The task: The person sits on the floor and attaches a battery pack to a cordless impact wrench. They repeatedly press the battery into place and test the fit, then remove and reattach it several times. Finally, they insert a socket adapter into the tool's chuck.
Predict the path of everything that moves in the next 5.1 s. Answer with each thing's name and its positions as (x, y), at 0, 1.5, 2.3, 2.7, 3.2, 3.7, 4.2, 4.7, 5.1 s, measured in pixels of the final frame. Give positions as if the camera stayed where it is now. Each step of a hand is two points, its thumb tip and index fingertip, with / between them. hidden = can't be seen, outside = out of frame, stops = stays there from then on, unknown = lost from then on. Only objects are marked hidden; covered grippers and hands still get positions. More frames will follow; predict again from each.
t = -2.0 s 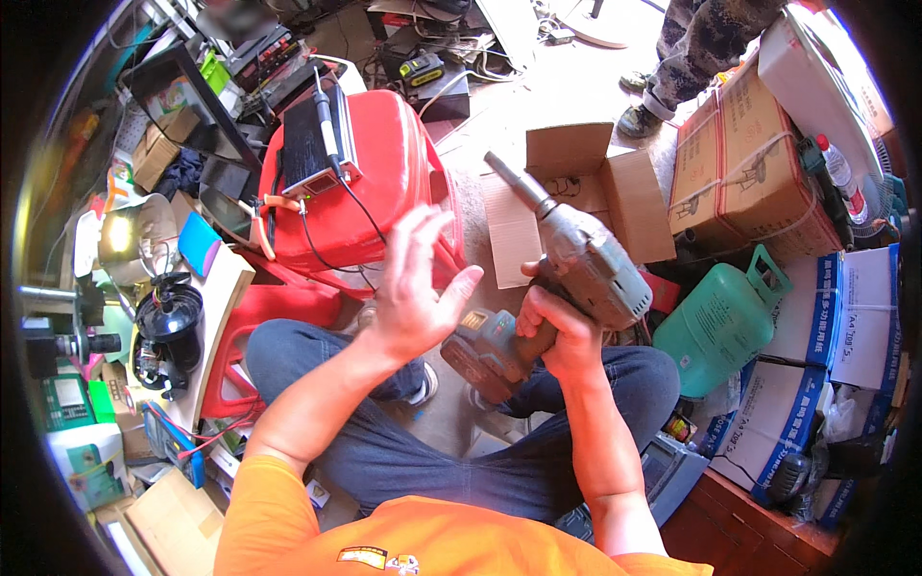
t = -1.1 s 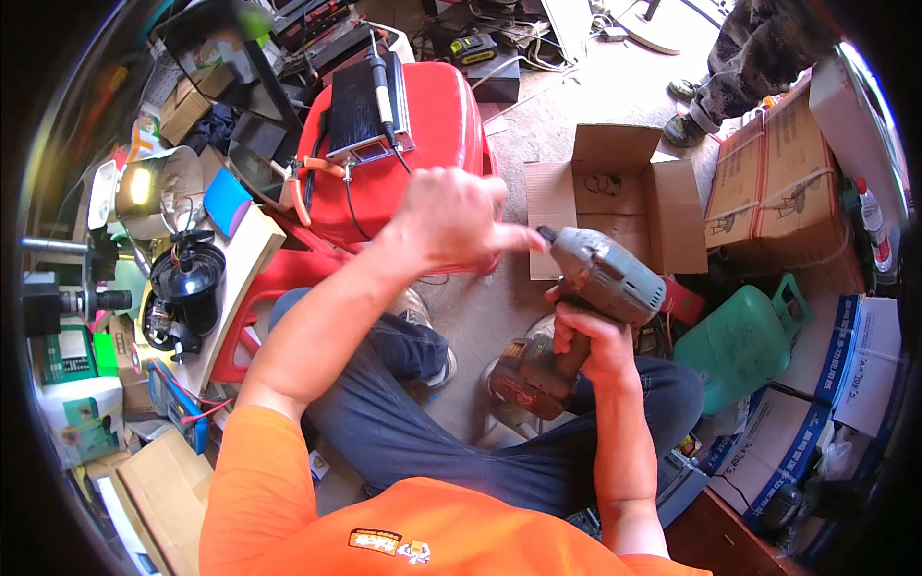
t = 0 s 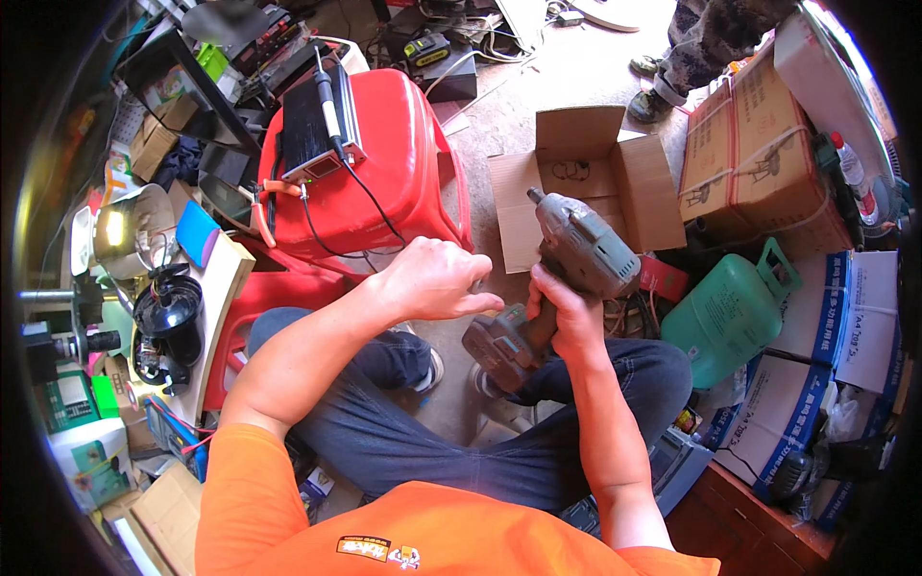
gray-teal cordless impact wrench: (573, 271) (584, 272) (555, 303) (530, 315) (551, 307) (568, 308) (562, 293) (597, 271) (591, 272)
long metal socket: (477, 281) (476, 248) (463, 233) (466, 240) (481, 232) (483, 224) (481, 208) (548, 174) (548, 179)
left hand: (498, 307)/(460, 280) (488, 266)/(470, 248) (468, 224)/(447, 221) (458, 234)/(455, 227) (475, 246)/(485, 186) (450, 194)/(476, 201) (433, 170)/(475, 183) (435, 175)/(468, 194) (436, 176)/(473, 197)
right hand: (538, 269)/(539, 255) (548, 279)/(552, 265) (512, 327)/(520, 295) (501, 335)/(518, 283) (513, 324)/(515, 291) (514, 323)/(508, 288) (524, 317)/(524, 286) (564, 278)/(569, 252) (562, 275)/(563, 254)

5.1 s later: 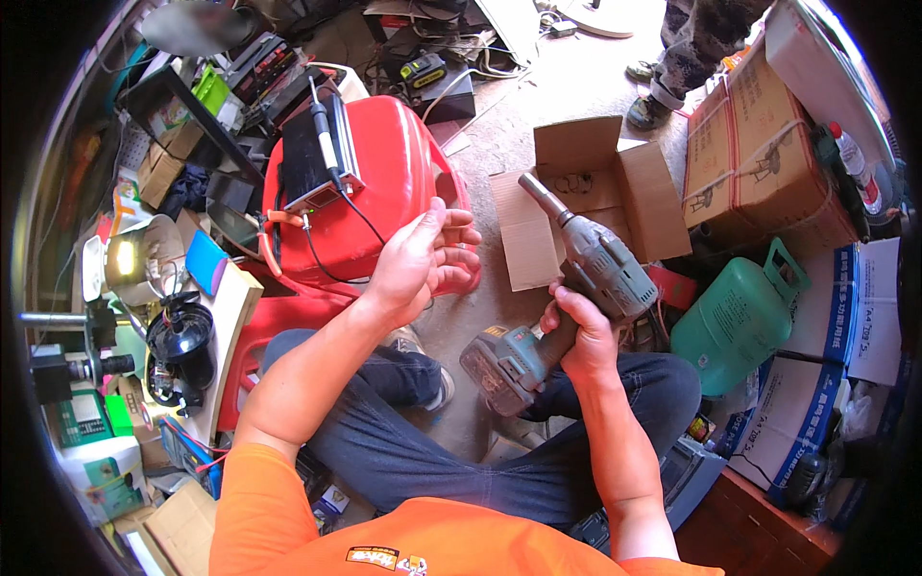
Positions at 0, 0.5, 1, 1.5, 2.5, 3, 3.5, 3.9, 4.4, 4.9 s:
gray-teal cordless impact wrench: (591, 288) (742, 322) (752, 316) (650, 335) (645, 320) (659, 321) (659, 321) (659, 321) (659, 321) hidden
long metal socket: (543, 197) (815, 219) (772, 221) (648, 279) hidden hidden hidden hidden hidden hidden
left hand: (431, 203)/(469, 221) (471, 250)/(494, 275) (476, 322)/(481, 271) (439, 332)/(449, 282) (466, 338)/(477, 285) (533, 235)/(549, 230) (606, 245)/(605, 170) (531, 311)/(536, 261) (431, 389)/(424, 359) (410, 358)/(402, 333)
right hand: (562, 293)/(562, 272) (764, 309)/(772, 272) (731, 300)/(748, 282) (634, 334)/(647, 326) (649, 317)/(655, 320) (645, 205)/(662, 163) (727, 216)/(641, 147) (668, 204)/(641, 159) (487, 272)/(487, 259) (505, 270)/(509, 266)

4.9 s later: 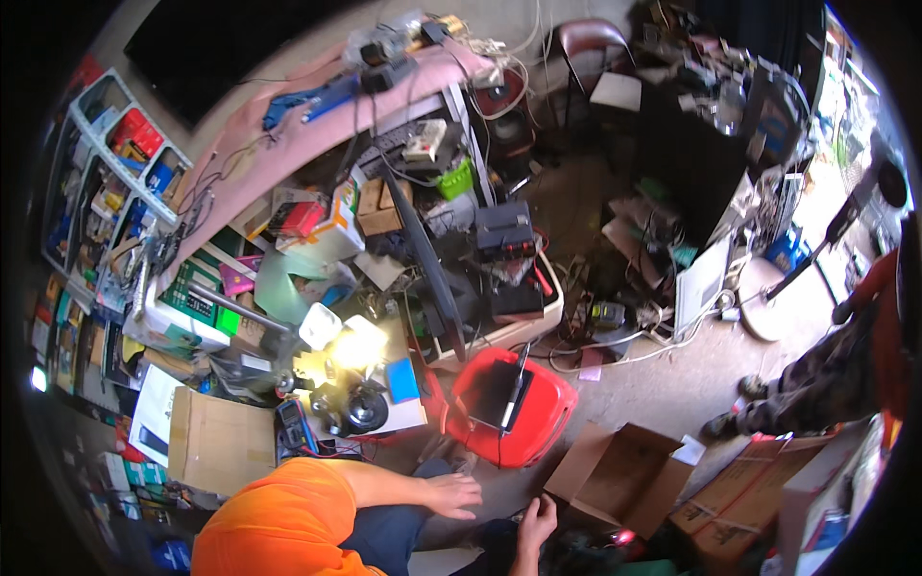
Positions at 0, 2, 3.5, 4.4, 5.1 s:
left hand: (473, 513)/(477, 500) (413, 70)/(378, 62) (733, 511)/(737, 519) (879, 426)/(868, 409) (394, 510)/(378, 499)
right hand: (539, 501)/(543, 498) (366, 63)/(384, 43) (794, 568)/(782, 562) outside outside

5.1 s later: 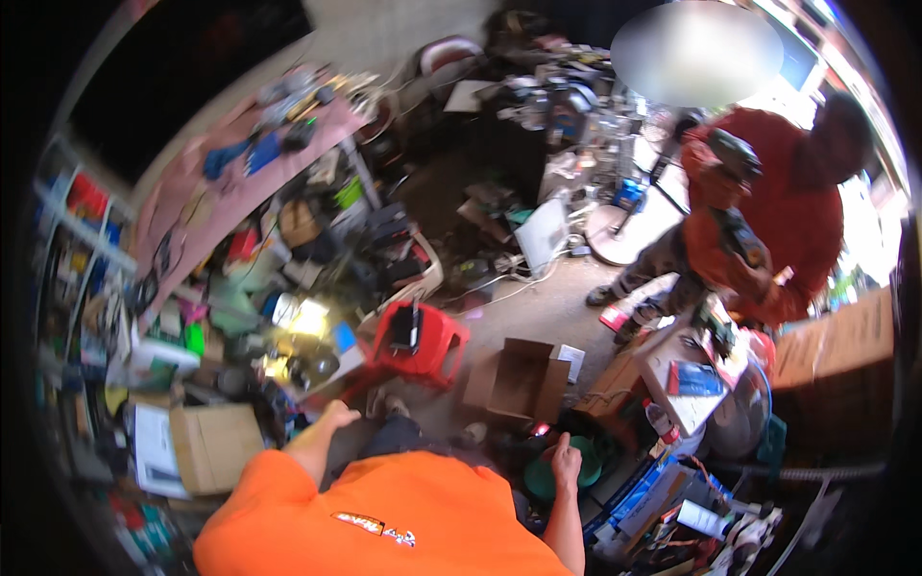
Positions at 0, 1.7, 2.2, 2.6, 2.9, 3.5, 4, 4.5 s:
left hand: (363, 417)/(350, 417) (337, 419)/(336, 422) (355, 403)/(356, 403) (357, 399)/(357, 399) (360, 401)/(360, 401) (368, 398)/(366, 397) stops
right hand: (565, 435)/(550, 453) (480, 497)/(478, 501) (478, 507)/(472, 511) (484, 502)/(480, 505) (483, 501)/(479, 504) (482, 508)/(477, 510) (483, 506)/(478, 509) (620, 415)/(645, 407)

